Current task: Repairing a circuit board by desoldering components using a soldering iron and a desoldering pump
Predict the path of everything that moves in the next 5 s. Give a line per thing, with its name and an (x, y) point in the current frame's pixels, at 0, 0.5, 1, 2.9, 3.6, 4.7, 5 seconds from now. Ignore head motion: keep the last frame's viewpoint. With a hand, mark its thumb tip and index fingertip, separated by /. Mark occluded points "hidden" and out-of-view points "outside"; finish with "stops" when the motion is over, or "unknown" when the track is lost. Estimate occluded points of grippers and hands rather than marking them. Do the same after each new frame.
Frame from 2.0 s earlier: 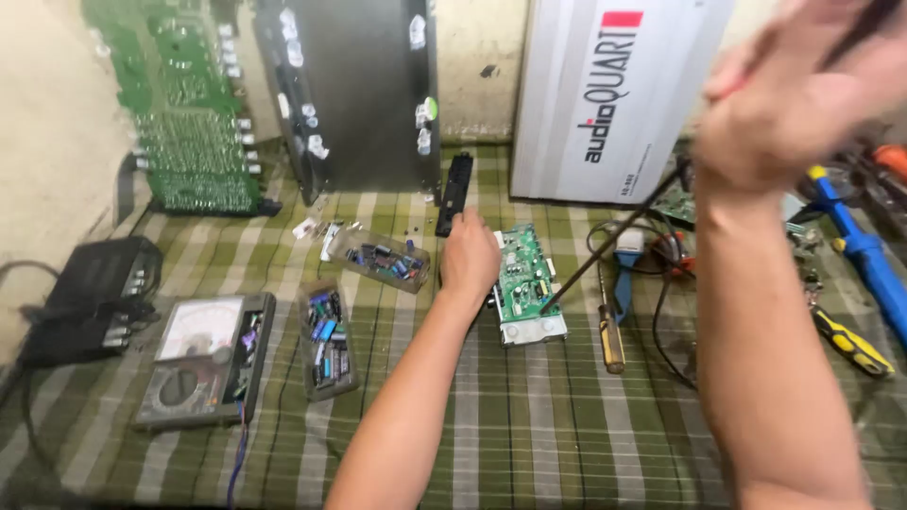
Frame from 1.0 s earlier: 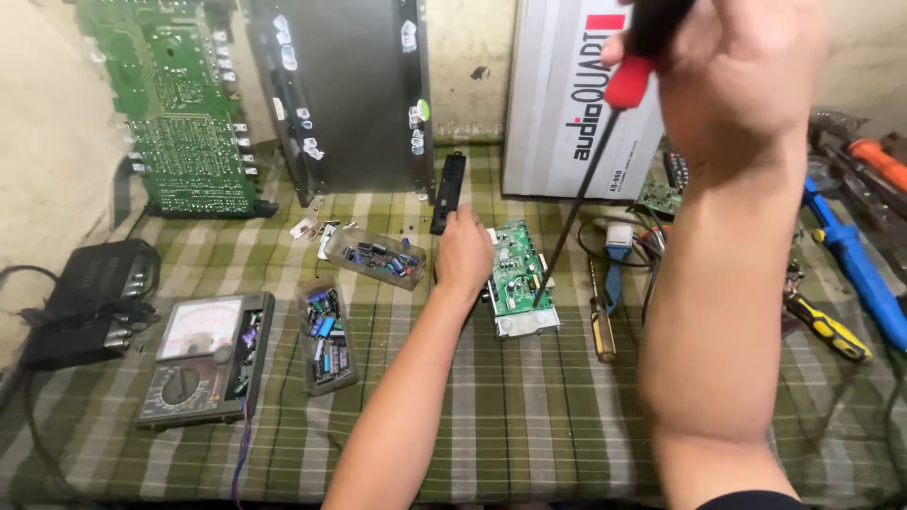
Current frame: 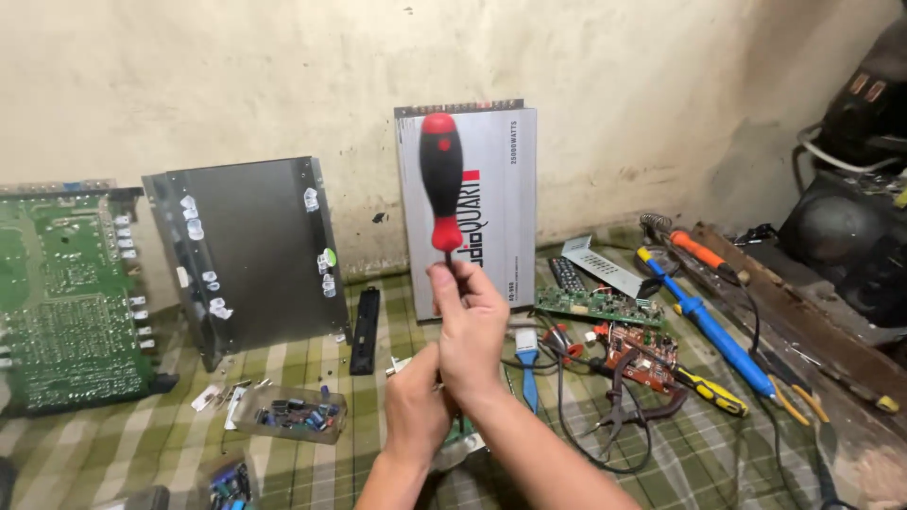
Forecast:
long screwdriver with red and black handle: (446, 234) (467, 224) (460, 225) (572, 305) (558, 249) (760, 374) (638, 349)
small green circuit board: (456, 429) (456, 429) (456, 429) (456, 429) (394, 405) (384, 419) (406, 404)
vented silver metal chassis tray: (465, 446) (465, 446) (465, 446) (465, 446) (458, 445) (439, 371) (440, 368)
left hand: (445, 374)/(442, 380) (453, 367)/(453, 379) (454, 369)/(461, 369) (324, 365)/(318, 358) (390, 418)/(386, 387) (449, 410)/(391, 380) (450, 401)/(387, 370)
right hand: (439, 269)/(432, 276) (463, 263)/(464, 263) (470, 256)/(459, 257) (592, 262)/(591, 250) (580, 222)/(563, 218) (823, 378)/(767, 359) (673, 373)/(709, 370)

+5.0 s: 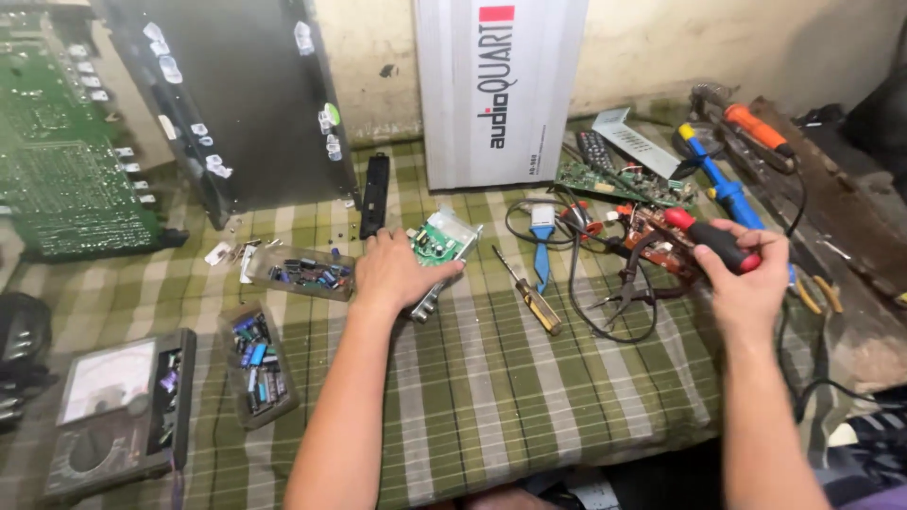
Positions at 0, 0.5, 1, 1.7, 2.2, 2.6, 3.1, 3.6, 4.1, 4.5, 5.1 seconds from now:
long screwdriver with red and black handle: (677, 220) (675, 242) (685, 242) stops
yellow and black screwdriver: hidden hidden hidden (527, 279) (524, 285) (525, 285) (512, 281) (506, 282) (503, 274) (499, 267) (497, 268)
left hand: (464, 266)/(400, 234) (437, 233)/(397, 230) (468, 262)/(402, 234) (466, 256)/(401, 232) (461, 266)/(402, 230) (463, 265)/(403, 231) (467, 242)/(404, 236) (461, 253)/(396, 226) (471, 250)/(404, 238) (463, 246)/(402, 238) (465, 261)/(405, 236)
right hand: (698, 251)/(739, 249) (742, 266)/(730, 253) (743, 285)/(732, 283) (518, 282)/(512, 258) (524, 288)/(513, 270) (524, 288)/(512, 271) (508, 274)/(522, 308) (504, 274)/(535, 303) (502, 280)/(520, 281) (503, 273)/(512, 273) (505, 269)/(503, 274)

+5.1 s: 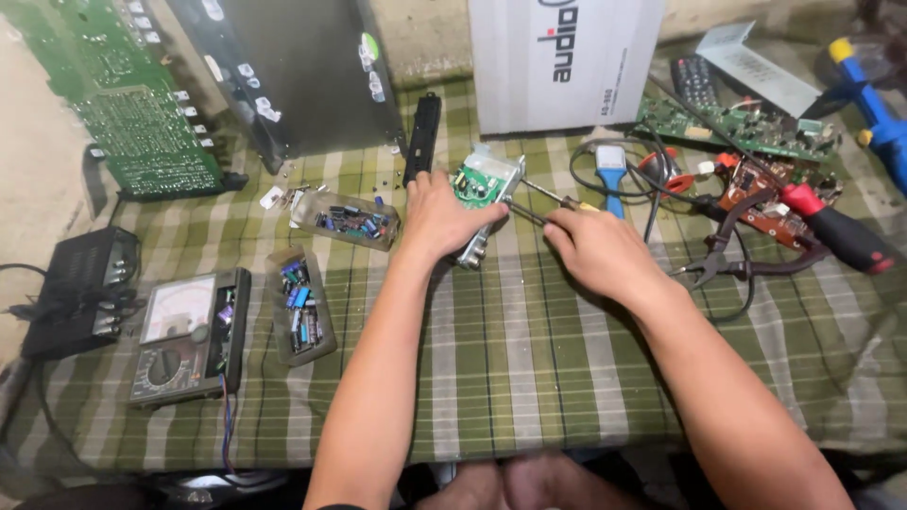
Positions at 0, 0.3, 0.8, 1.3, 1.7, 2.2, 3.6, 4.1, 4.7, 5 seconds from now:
small green circuit board: (476, 193) (482, 194) (476, 193) (482, 202) (471, 203) (459, 203) (465, 203) (456, 203) (459, 204) (466, 203)
yellow and black screwdriver: (546, 224) (580, 250) (543, 219) (535, 229) (611, 269) (537, 243) (537, 229) (614, 259) (511, 222) (612, 261)
left hand: (507, 215)/(446, 185) (504, 220)/(448, 183) (501, 221)/(446, 185) (515, 232)/(457, 189) (509, 224)/(446, 192) (507, 224)/(445, 189) (508, 224)/(445, 191) (510, 223)/(446, 191) stops
right hand: (552, 226)/(552, 231) (563, 234)/(544, 235) (548, 226)/(551, 224) (542, 230)/(555, 246) (524, 228)/(536, 230) (552, 249)/(558, 244) (558, 235)/(555, 229) (536, 224)/(548, 228) stops

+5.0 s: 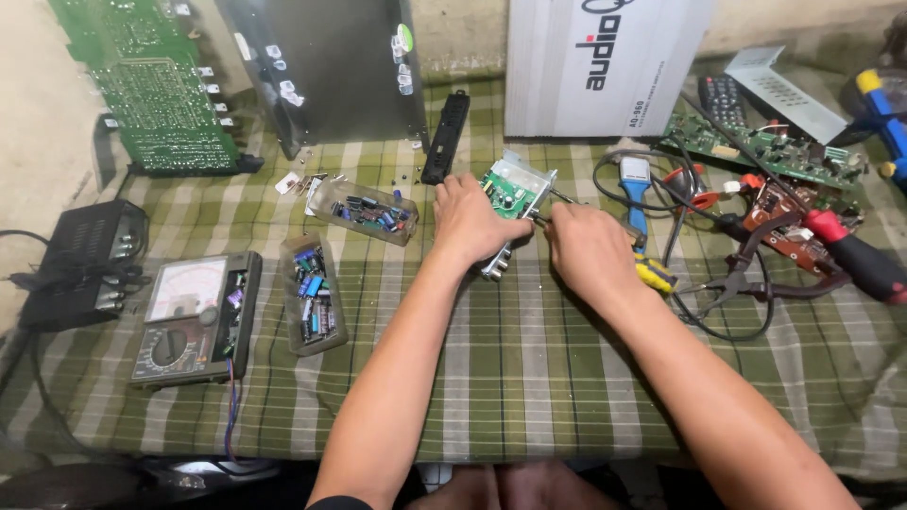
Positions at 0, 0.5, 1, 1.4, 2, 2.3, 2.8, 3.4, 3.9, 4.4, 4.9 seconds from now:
small green circuit board: (509, 200) (505, 202) (502, 203) (513, 202) (512, 208) (507, 207) (504, 211) (452, 229) (452, 229) (452, 229) (460, 230)
vented silver metal chassis tray: (527, 176) (526, 175) (525, 179) (531, 178) (532, 180) (529, 178) (527, 180) (502, 178) stops
yellow and black screwdriver: (645, 271) (638, 279) (635, 283) (646, 279) (635, 298) stops
left hand: (538, 227)/(473, 188) (537, 226)/(474, 189) (537, 225)/(474, 189) (541, 231)/(475, 187) (528, 207)/(476, 189) (522, 210)/(477, 189) (544, 234)/(473, 179) (552, 184)/(558, 183) (481, 173)/(483, 161) (405, 180)/(389, 179) (480, 217)/(461, 221)
right hand: (557, 228)/(563, 232) (549, 227)/(559, 233) (542, 226)/(554, 224) (547, 226)/(554, 224) (544, 225)/(554, 221) (545, 222)/(547, 214) (565, 234)/(568, 225) (556, 203)/(554, 198) (544, 208)/(547, 192) (505, 277)/(511, 242) (520, 266)/(540, 202)

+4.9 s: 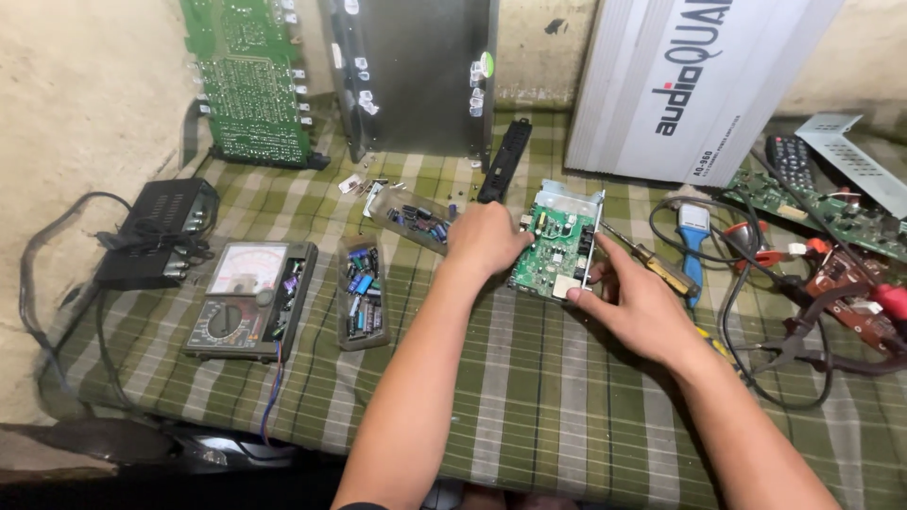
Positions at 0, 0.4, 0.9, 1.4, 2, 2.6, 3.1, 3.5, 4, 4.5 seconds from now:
small green circuit board: (556, 252) (550, 247) (513, 186) (500, 125) (543, 125) (605, 177) (636, 209) (617, 202) (547, 272) (547, 272)
vented silver metal chassis tray: (572, 210) (573, 217) (561, 244) (600, 215) (653, 203) (639, 229) stops
left hand: (536, 243)/(515, 244) (523, 230)/(514, 238) (477, 184)/(475, 191) (463, 144)/(458, 143) (502, 152)/(495, 147) (566, 185)/(557, 184) (606, 221)/(611, 215) (539, 185)/(544, 168) (506, 163)/(503, 146) (577, 215)/(573, 192)
right hand: (573, 296)/(599, 236) (584, 288)/(599, 245) (579, 282)/(597, 251) (653, 245)/(659, 235) (708, 207)/(727, 181) (667, 224)/(673, 198) (710, 215)/(688, 232) (676, 220)/(670, 219) (611, 250)/(605, 245) (703, 243)/(697, 224)

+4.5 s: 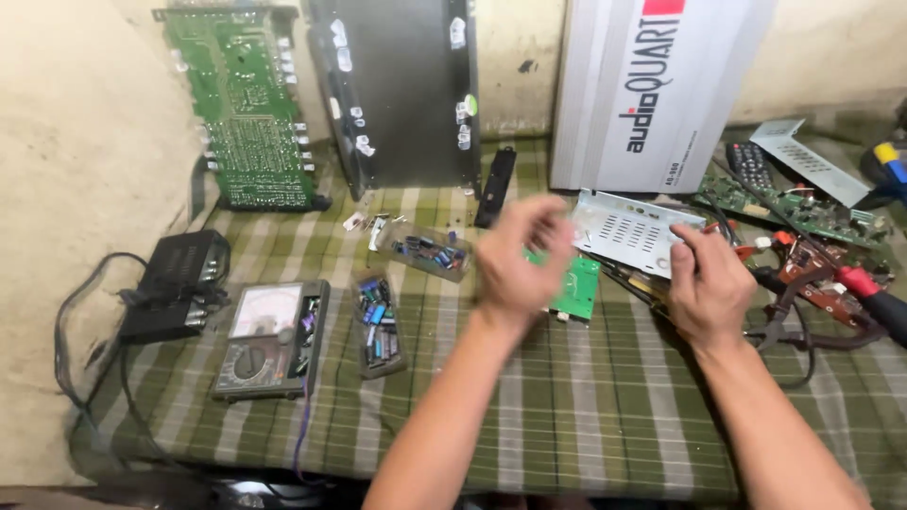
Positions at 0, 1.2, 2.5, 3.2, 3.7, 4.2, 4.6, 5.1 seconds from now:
orange-handled soldering iron: hidden hidden hidden outside outside (877, 265) outside outside
orange spool of solder wire: (720, 238) (720, 238) (720, 238) (720, 238) (720, 238) (720, 238) (749, 226) (795, 207)
left hand: (572, 228)/(567, 209) (470, 480)/(447, 472) (444, 404)/(434, 418) (424, 410)/(418, 413) (441, 417)/(435, 421) (502, 394)/(500, 390) (748, 220)/(740, 214) (794, 227)/(781, 214)
right hand: (682, 241)/(676, 225) (653, 243)/(653, 243) (685, 67)/(669, 65) outside outside (858, 267)/(870, 252) (905, 270)/outside (874, 258)/(903, 243)

